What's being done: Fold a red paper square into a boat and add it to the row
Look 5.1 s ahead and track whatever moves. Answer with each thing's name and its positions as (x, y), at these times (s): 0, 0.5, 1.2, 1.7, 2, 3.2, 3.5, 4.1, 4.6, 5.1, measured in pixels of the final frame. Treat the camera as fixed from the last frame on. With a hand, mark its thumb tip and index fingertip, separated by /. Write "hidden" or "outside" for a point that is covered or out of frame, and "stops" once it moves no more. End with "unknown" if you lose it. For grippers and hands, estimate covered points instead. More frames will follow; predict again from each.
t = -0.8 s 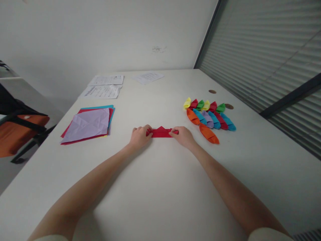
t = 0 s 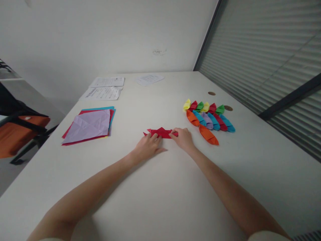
left hand: (165, 150)/(161, 139) (167, 151)/(160, 135) (166, 149)/(162, 135) (165, 149)/(159, 135) (160, 142)/(158, 134) (154, 138)/(156, 134) (154, 138)/(155, 136) (154, 138)/(155, 137) (153, 135)/(154, 135) (152, 133)/(152, 134)
right hand: (170, 134)/(171, 135) (172, 130)/(170, 128) (161, 142)/(162, 134) (165, 138)/(163, 131) (168, 136)/(166, 134) (168, 138)/(165, 132) (168, 138)/(167, 136) (169, 136)/(167, 137) (167, 137)/(167, 135) (167, 131)/(167, 133)

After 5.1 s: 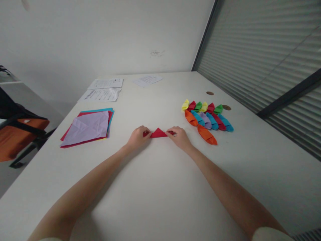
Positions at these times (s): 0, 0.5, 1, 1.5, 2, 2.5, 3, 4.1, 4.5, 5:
left hand: (150, 133)/(150, 135) (149, 133)/(150, 134) (151, 134)/(151, 135) (153, 138)/(151, 136) (153, 136)/(154, 135) (153, 135)/(153, 134) (154, 133)/(152, 131) (155, 138)/(153, 140) (158, 140)/(155, 143) (161, 144)/(161, 140)
right hand: (165, 132)/(165, 134) (165, 131)/(166, 133) (166, 133)/(167, 133) (166, 134)/(166, 134) (165, 134)/(166, 134) (167, 133)/(172, 132) (170, 130)/(173, 132) (162, 135)/(163, 138) (159, 138)/(160, 140) (166, 134)/(165, 136)

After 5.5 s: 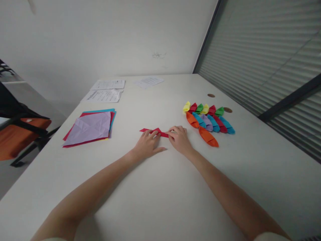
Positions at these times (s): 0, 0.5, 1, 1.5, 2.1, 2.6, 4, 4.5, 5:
left hand: (166, 150)/(162, 136) (163, 146)/(161, 134) (162, 145)/(157, 133) (161, 145)/(158, 134) (162, 147)/(163, 137) (161, 146)/(163, 141) (162, 148)/(164, 142) stops
right hand: (168, 135)/(165, 134) (161, 140)/(161, 137) (160, 142)/(159, 135) (163, 140)/(161, 136) (171, 137)/(163, 135) (165, 140)/(163, 140) (167, 137)/(167, 137) stops

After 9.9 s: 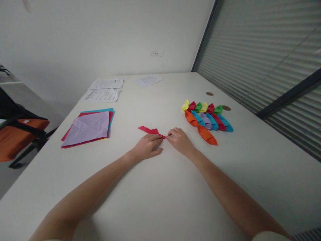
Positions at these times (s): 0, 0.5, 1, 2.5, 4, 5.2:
red origami paper: (154, 132) (156, 131) (158, 133) (167, 132) (169, 133) (169, 134)
left hand: (162, 150)/(164, 141) (161, 148)/(164, 143) (159, 147)/(160, 148) (158, 152)/(164, 146) (153, 151)/(163, 146) (158, 152)/(163, 146)
right hand: (167, 138)/(166, 141) (167, 138)/(161, 133) (160, 146)/(159, 144) (165, 142)/(163, 143) (161, 140)/(162, 141) (161, 139)/(163, 141)

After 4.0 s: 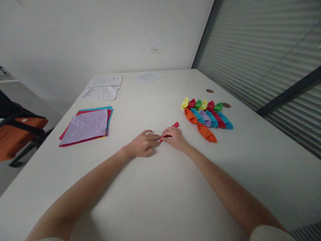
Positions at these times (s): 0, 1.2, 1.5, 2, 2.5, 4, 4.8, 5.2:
red origami paper: (169, 131) (168, 132) (168, 132) (169, 132) (169, 132) (162, 132) stops
left hand: (152, 149)/(162, 145) (157, 150)/(162, 144) (157, 151)/(162, 144) (156, 150)/(162, 144) (156, 150)/(162, 144) (150, 136)/(154, 129) (157, 143)/(160, 140) (154, 141)/(163, 134)
right hand: (160, 138)/(161, 139) (160, 137)/(162, 139) (160, 137)/(162, 137) (159, 137)/(162, 138) (160, 136)/(163, 138) (173, 133)/(164, 134) (171, 134)/(166, 131) (168, 134)/(165, 132)

